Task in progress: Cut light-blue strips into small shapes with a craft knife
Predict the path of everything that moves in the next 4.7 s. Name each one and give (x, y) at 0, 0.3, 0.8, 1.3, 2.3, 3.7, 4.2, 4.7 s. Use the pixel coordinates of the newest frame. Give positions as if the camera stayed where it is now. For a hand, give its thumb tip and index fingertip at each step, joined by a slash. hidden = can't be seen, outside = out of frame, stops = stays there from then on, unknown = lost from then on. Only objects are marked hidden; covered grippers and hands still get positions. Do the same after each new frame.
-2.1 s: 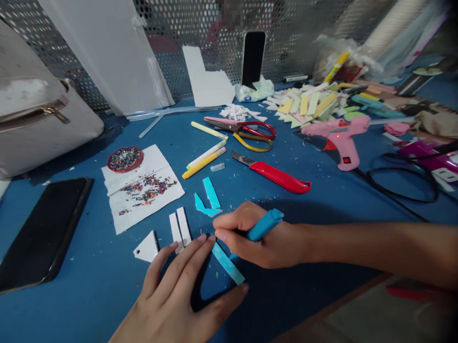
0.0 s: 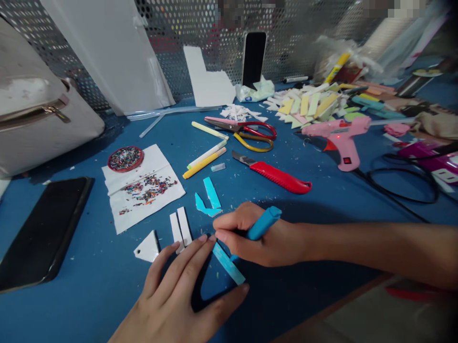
blue marker: (258, 229) (256, 227) (254, 228) (255, 235) (253, 231) (267, 216) (261, 232) (266, 229)
left hand: (217, 294)/(249, 285) (216, 296)/(248, 285) (217, 296)/(250, 287) (218, 296)/(250, 287) (220, 323)/(247, 288) (214, 317)/(240, 310) unknown
right hand: (217, 235)/(244, 241) (215, 237)/(242, 241) (213, 242)/(239, 242) (212, 244)/(239, 243) (212, 248)/(242, 245) (220, 220)/(237, 233) (215, 239)/(223, 238) (218, 236)/(221, 239)

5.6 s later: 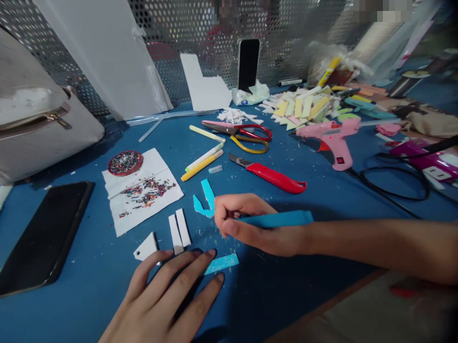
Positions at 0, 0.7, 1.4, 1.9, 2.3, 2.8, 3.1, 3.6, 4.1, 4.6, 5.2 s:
blue marker: (272, 220) (255, 241) (257, 245) (255, 241) (255, 240) (252, 241) (255, 242) (254, 235) (254, 237) (253, 237) (252, 242)
right hand: (218, 234)/(229, 240) (218, 253)/(240, 251) (217, 256)/(242, 251) (218, 254)/(245, 252) (217, 258)/(243, 250) (218, 254)/(245, 251) (218, 258)/(242, 251) (219, 252)/(245, 249) (219, 254)/(245, 251) (217, 257)/(243, 254) (217, 258)/(244, 254)

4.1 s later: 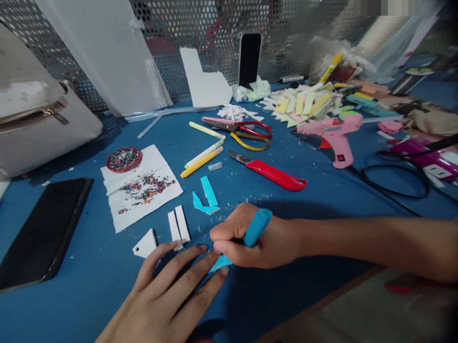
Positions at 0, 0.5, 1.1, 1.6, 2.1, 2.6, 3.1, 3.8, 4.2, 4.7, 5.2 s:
right hand: (218, 250)/(245, 248) (216, 253)/(242, 250) (216, 254)/(244, 250) (214, 252)/(240, 247) (215, 250)/(239, 246) (215, 245)/(242, 247) (213, 246)/(239, 244) (214, 249)/(240, 247) (215, 245)/(242, 245) (213, 245)/(239, 244) (214, 238)/(240, 242)

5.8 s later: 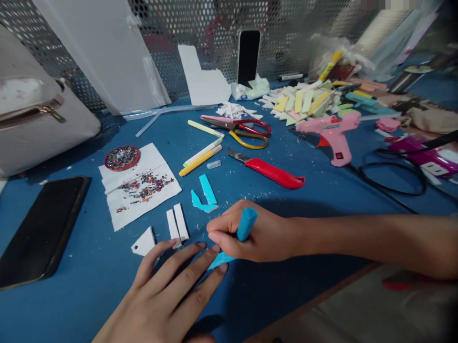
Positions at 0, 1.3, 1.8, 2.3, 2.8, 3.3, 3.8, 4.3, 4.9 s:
right hand: (214, 236)/(237, 240) (210, 256)/(236, 247) (210, 261)/(236, 251) (210, 258)/(238, 247) (209, 247)/(240, 244) stops

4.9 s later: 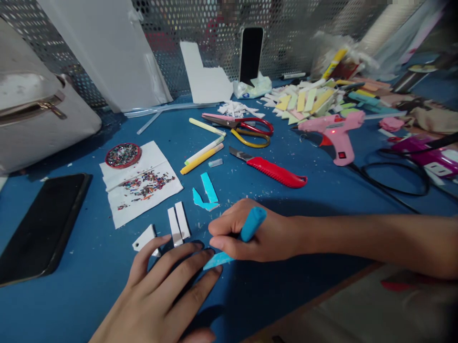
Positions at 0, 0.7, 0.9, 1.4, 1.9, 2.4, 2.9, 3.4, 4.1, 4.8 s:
right hand: (212, 248)/(241, 243) (212, 256)/(238, 247) (210, 265)/(232, 251) (210, 266)/(232, 250) (210, 264)/(235, 248) (209, 263)/(235, 247) (210, 249)/(240, 243) stops

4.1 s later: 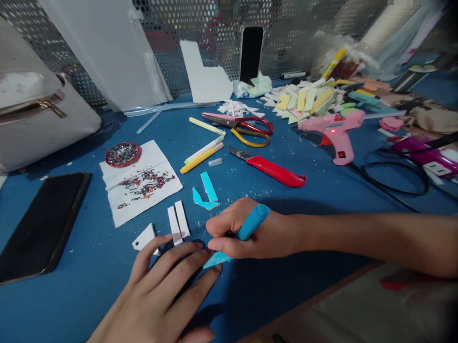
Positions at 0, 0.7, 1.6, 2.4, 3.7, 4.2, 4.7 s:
right hand: (210, 249)/(239, 242) (211, 248)/(240, 241) (213, 261)/(234, 251) (213, 263)/(238, 248) (213, 262)/(242, 246) stops

